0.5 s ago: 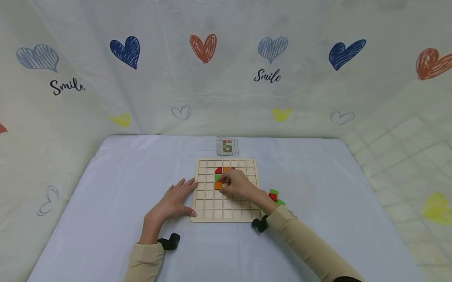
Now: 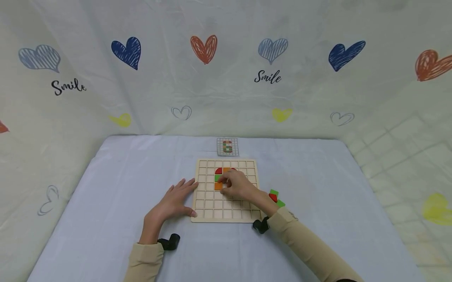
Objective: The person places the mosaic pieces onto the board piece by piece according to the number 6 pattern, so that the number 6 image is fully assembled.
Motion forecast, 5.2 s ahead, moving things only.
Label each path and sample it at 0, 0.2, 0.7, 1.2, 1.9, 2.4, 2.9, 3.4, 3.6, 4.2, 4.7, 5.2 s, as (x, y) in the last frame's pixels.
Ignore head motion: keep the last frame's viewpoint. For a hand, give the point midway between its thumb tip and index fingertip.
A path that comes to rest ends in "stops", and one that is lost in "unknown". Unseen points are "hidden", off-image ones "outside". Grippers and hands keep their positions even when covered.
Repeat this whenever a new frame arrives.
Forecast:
green square tile: (268, 207) (268, 207) (268, 207) (268, 207) (268, 207) (268, 207) (267, 205) (269, 204) (267, 202) (260, 194) (248, 188) (239, 186)
right hand: (225, 188) (229, 188) (244, 187) (258, 192) (272, 202) (273, 210) (273, 207) (272, 207) (271, 205) (267, 196) (254, 191) (245, 188)

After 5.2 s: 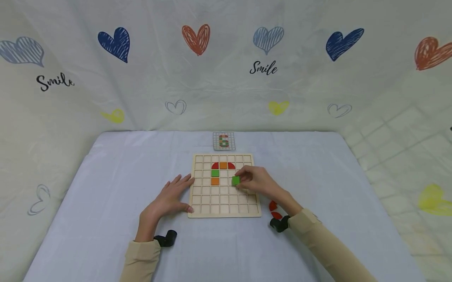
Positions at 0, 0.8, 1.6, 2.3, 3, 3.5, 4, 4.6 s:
green square tile: (236, 181) (225, 181) stops
right hand: (242, 183) (231, 183) (229, 183) (242, 180) (265, 184) (279, 189) (281, 200) (279, 198)

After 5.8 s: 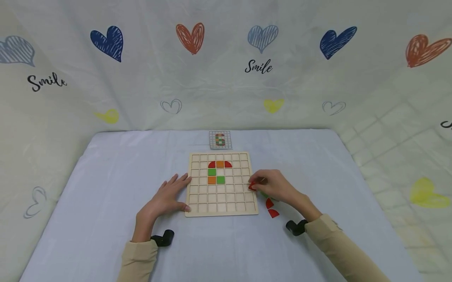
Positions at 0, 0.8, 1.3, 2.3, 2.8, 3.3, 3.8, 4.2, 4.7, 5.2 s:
red quarter-circle tile: (252, 187) (235, 180) (229, 180) stops
right hand: (258, 186) (237, 178) (232, 177) (234, 178) (240, 178) (252, 179) (264, 181) (271, 182) stops

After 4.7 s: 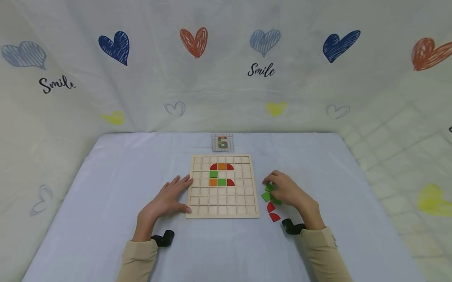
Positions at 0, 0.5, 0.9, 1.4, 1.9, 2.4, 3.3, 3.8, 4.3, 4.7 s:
green square tile: (269, 187) (269, 187) (270, 186) (269, 185) (259, 183) (249, 184) (237, 190) (230, 190) stops
right hand: (274, 189) (274, 189) (274, 188) (273, 188) (265, 184) (255, 186) (242, 191) (235, 192) (235, 193) (241, 193)

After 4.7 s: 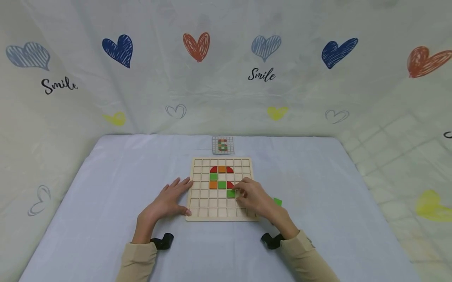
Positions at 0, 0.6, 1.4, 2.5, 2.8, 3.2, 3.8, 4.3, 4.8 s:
red quarter-circle tile: (270, 210) (270, 210) (270, 210) (270, 211) (268, 210) (268, 209) (269, 209) (265, 205) (254, 202)
right hand: (241, 195) (255, 199) (272, 202) (276, 213) (275, 213) (274, 213) (275, 212) (269, 210) (256, 205)

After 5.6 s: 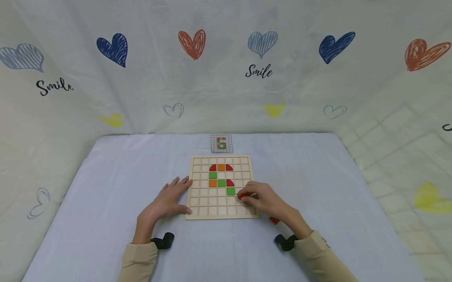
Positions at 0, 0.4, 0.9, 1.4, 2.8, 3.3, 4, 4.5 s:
red quarter-circle tile: (242, 197) (237, 198) (232, 200) stops
right hand: (246, 200) (242, 199) (237, 199) (236, 202) (267, 193) (270, 196) (267, 197) (266, 196)

